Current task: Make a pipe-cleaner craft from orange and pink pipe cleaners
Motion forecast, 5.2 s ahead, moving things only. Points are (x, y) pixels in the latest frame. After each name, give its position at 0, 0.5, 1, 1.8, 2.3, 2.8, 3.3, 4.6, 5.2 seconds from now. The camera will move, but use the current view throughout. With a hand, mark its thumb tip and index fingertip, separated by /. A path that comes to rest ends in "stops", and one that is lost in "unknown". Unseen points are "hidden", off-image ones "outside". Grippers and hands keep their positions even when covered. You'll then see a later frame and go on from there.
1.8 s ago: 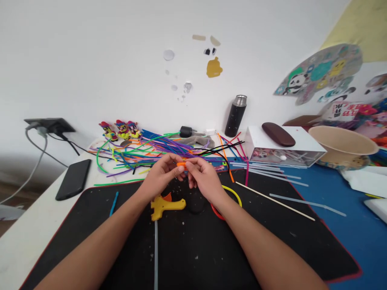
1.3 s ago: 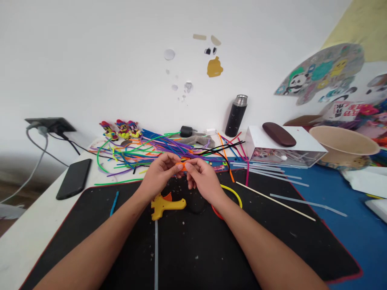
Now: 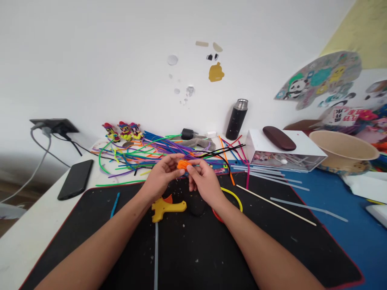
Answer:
small orange pipe-cleaner piece: (183, 164) (180, 161) (181, 163) (183, 165) (171, 155) (166, 152) (165, 153) (181, 165) (162, 149)
scissors with red and yellow handles: (223, 197) (223, 197) (223, 197) (223, 197) (223, 197) (223, 197) (217, 195) (219, 203) (180, 169)
left hand: (187, 171)/(183, 157) (183, 165)/(181, 158) (186, 168)/(184, 155) (186, 169)/(185, 164) (175, 157)/(173, 153) (168, 155)/(168, 151) (168, 155)/(169, 152) (183, 170)/(184, 168) (163, 151)/(167, 151)
right hand: (186, 164)/(188, 164) (184, 167)/(184, 168) (188, 162)/(188, 164) (185, 165)/(186, 167) (189, 162)/(189, 171) (205, 187)/(206, 182) (223, 207)/(220, 194) (217, 209)/(220, 208) (176, 169)/(179, 164)

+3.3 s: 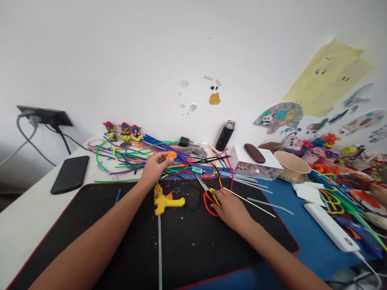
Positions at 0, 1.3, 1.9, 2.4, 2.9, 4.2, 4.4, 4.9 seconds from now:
small orange pipe-cleaner piece: (171, 155) (186, 167) (170, 152) (171, 154) (172, 152) (174, 155) stops
scissors with red and yellow handles: (208, 194) (213, 196) (184, 169) (190, 173) (186, 176) (188, 179) stops
left hand: (176, 157)/(173, 155) (188, 170)/(186, 169) (172, 153)/(172, 154) (175, 155)/(172, 156) (176, 153)/(173, 152) (178, 158)/(173, 153) stops
right hand: (213, 204)/(210, 194) (212, 200)/(213, 201) (183, 169)/(182, 166) (186, 171)/(181, 170) (186, 175)/(174, 173) (179, 176)/(180, 183) stops

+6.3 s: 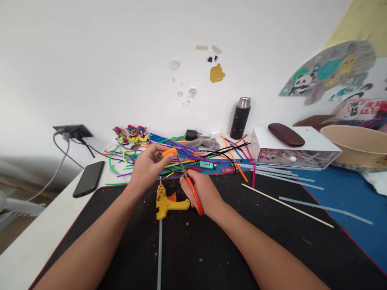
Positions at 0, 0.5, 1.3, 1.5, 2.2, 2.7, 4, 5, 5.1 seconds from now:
left hand: (177, 155)/(169, 152) (176, 155)/(169, 152) (170, 150)/(165, 149) (174, 152)/(167, 151) (177, 153)/(168, 151) (179, 156)/(170, 153) (177, 154)/(169, 153) stops
right hand: (180, 178)/(185, 187) (172, 181)/(180, 186) (171, 178)/(177, 181) (170, 181)/(177, 183) (170, 182)/(179, 184) (170, 182)/(179, 184) (174, 175)/(185, 186) (171, 177)/(178, 185) (170, 178)/(177, 185)

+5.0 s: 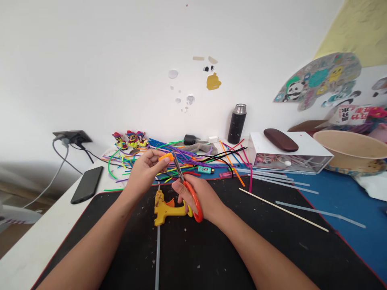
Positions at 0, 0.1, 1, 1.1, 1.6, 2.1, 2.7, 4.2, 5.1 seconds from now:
small orange pipe-cleaner piece: (166, 157) (167, 158) (170, 161) (170, 161) (165, 156) (167, 158) (168, 160) (170, 161) (173, 165)
scissors with red and yellow handles: (185, 184) (185, 185) (188, 184) (188, 184) (184, 185) (186, 185) (186, 185) (188, 186) (194, 179)
left hand: (172, 157)/(165, 157) (174, 158)/(167, 158) (176, 161)/(169, 161) (176, 160)/(169, 161) (169, 156)/(163, 156) (172, 158)/(166, 158) (176, 160)/(169, 160) (176, 160)/(169, 161) (175, 157)/(171, 166)
right hand: (169, 184)/(176, 190) (168, 185)/(176, 191) (173, 180)/(185, 191) (172, 181)/(184, 192) (167, 187)/(174, 188) (168, 185)/(176, 191) (169, 184)/(182, 193) (178, 181)/(187, 194) (181, 171)/(184, 179)

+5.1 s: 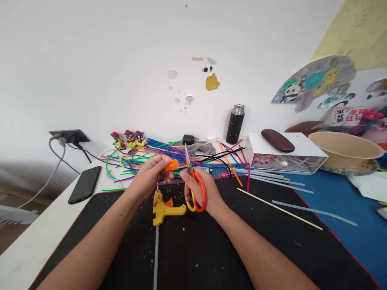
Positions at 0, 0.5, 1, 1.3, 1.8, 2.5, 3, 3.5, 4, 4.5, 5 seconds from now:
small orange pipe-cleaner piece: (172, 165) (181, 172) (181, 170) (173, 160) (169, 156) (172, 160) (173, 161) (175, 162) (168, 157) stops
scissors with red and yellow handles: (193, 179) (194, 178) (193, 178) (191, 176) (189, 180) (186, 183) stops
left hand: (173, 157)/(169, 166) (181, 168)/(181, 172) (184, 173)/(181, 170) (173, 159)/(169, 162) (167, 155)/(165, 157) (171, 158)/(165, 161) (172, 158)/(168, 162) (174, 160)/(169, 163) (167, 154)/(163, 159) (169, 156)/(163, 155) (172, 160)/(164, 157)
right hand: (179, 171)/(183, 178) (180, 171)/(185, 179) (182, 169)/(184, 179) (186, 165)/(175, 173) (178, 174)/(175, 179) (172, 180)/(176, 186) (172, 180)/(180, 190) (179, 176)/(187, 189) (175, 177)/(179, 187) (175, 176)/(177, 186) (172, 180)/(177, 188)

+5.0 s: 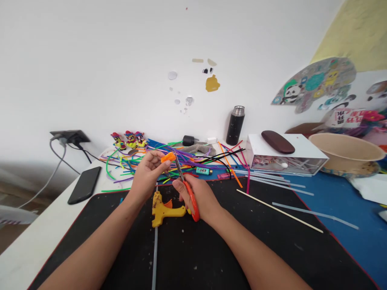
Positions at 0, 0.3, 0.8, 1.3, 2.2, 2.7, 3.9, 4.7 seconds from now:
right hand: (171, 182)/(177, 189) (171, 182)/(178, 191) (171, 181)/(183, 192) (175, 180)/(184, 192) (179, 181)/(184, 194) (177, 181)/(183, 193) (167, 188)/(176, 190) (166, 189)/(176, 189)

